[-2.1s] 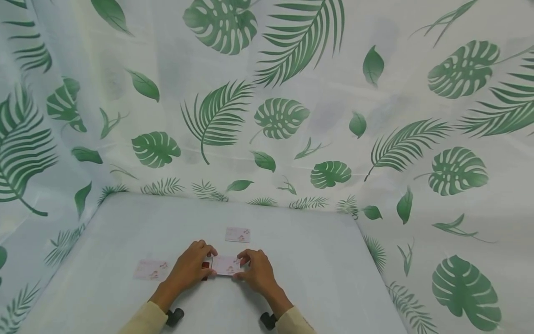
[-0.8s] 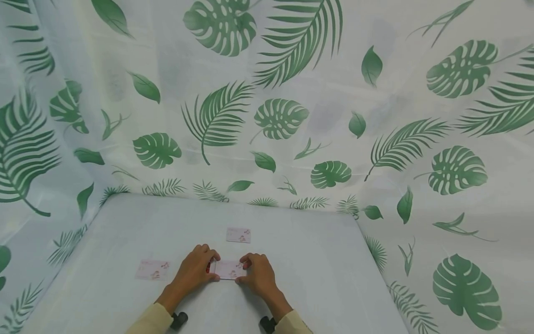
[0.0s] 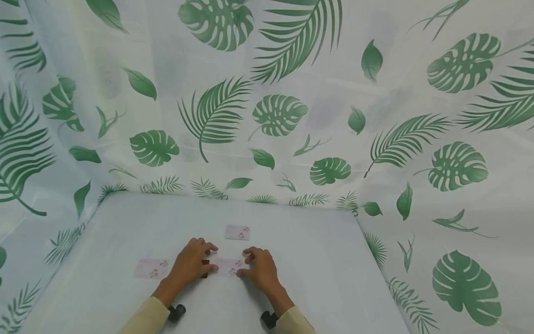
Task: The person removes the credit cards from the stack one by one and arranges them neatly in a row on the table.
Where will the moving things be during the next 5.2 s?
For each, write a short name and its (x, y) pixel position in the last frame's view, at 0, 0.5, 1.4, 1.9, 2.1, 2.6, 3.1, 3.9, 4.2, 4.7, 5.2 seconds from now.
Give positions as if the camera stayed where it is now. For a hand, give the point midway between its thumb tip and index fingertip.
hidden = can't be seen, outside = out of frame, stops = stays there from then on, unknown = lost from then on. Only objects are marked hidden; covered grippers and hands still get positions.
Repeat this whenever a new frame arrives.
pale pink floral card: (238, 232) (238, 232) (238, 232) (239, 232) (239, 232) (239, 232) (240, 231) (245, 236) (248, 241) (254, 250) (259, 258)
left hand: (227, 258) (228, 244) (235, 233) (238, 230) (239, 231) (239, 231) (240, 230) (245, 235) (248, 240) (253, 249) (258, 258)
right hand: (251, 262) (257, 245) (257, 234) (256, 233) (255, 232) (256, 232) (257, 231) (264, 237) (267, 241) (273, 250) (277, 259)

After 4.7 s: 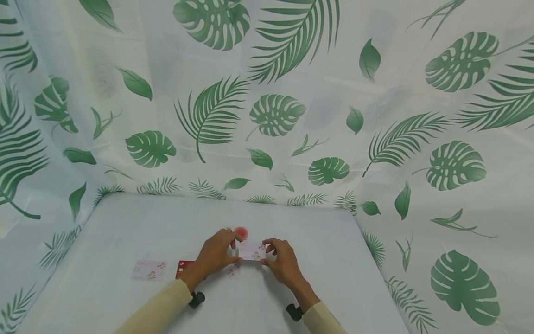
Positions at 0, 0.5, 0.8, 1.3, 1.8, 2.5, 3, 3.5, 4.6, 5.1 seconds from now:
pale pink floral card: (252, 250) (257, 259) (258, 265) (259, 268) stops
left hand: (252, 250) (257, 258) (258, 264) (259, 267) (259, 268) (253, 256) (246, 246) (240, 236) (237, 232) (237, 232)
right hand: (271, 251) (276, 260) (277, 265) (277, 268) (278, 269) (276, 258) (268, 246) (262, 238) (255, 233) (254, 233)

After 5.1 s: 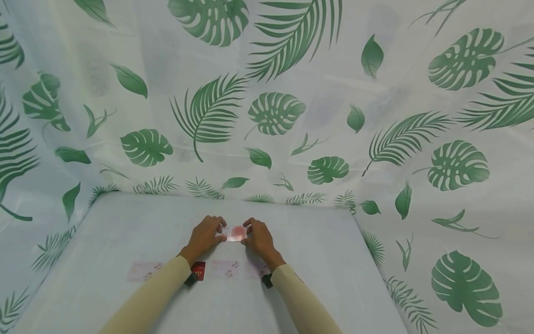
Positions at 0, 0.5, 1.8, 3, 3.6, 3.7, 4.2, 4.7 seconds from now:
white card with red circles: (235, 234) (236, 231) (253, 235) (272, 249) (281, 259) (283, 261) (288, 266) (289, 269)
left hand: (235, 232) (236, 231) (251, 234) (269, 245) (278, 256) (279, 258) (282, 263) (286, 265)
right hand: (253, 233) (253, 231) (271, 235) (292, 248) (301, 259) (302, 260) (306, 266) (308, 268)

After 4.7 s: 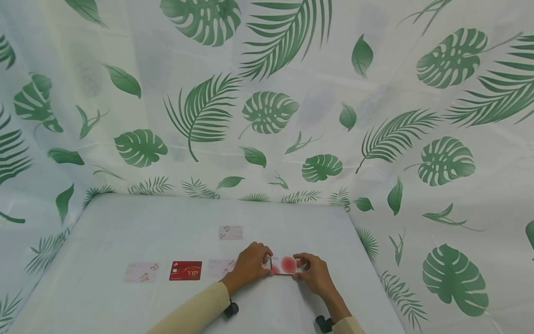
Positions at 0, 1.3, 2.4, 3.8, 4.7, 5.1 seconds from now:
left hand: (281, 262) (282, 264) (256, 245) (231, 231) stops
right hand: (303, 265) (304, 265) (274, 245) (249, 231) stops

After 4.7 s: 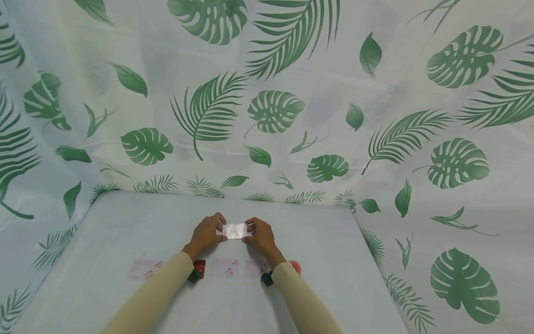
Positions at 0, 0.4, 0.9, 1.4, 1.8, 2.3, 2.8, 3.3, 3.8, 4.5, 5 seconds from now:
pale pink floral card: (235, 231) (238, 230) (244, 231) (252, 231) (258, 231) (265, 236) (274, 241) (281, 245) (287, 248) (294, 252) (298, 256)
left hand: (235, 230) (239, 230) (245, 230) (249, 229) (255, 229) (262, 233) (272, 237) (279, 241) (285, 245) (291, 248) (296, 251)
right hand: (254, 231) (256, 230) (262, 231) (270, 230) (276, 232) (286, 236) (295, 242) (302, 246) (309, 249) (316, 255) (320, 258)

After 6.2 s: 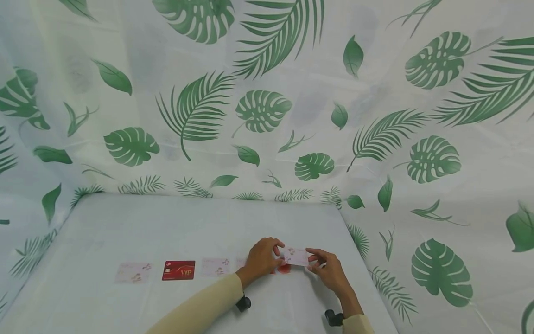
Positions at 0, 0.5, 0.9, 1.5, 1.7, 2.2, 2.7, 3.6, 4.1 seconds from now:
pale pink floral card: (295, 257) (299, 259) (301, 260) (305, 261) (307, 261) (308, 263) (311, 264) (308, 267) (307, 267)
left hand: (293, 253) (297, 255) (299, 257) (304, 257) (305, 257) (308, 258) (309, 260) (304, 263) (303, 258)
right hand: (316, 258) (319, 260) (321, 262) (326, 264) (327, 264) (328, 266) (330, 267) (329, 270) (329, 265)

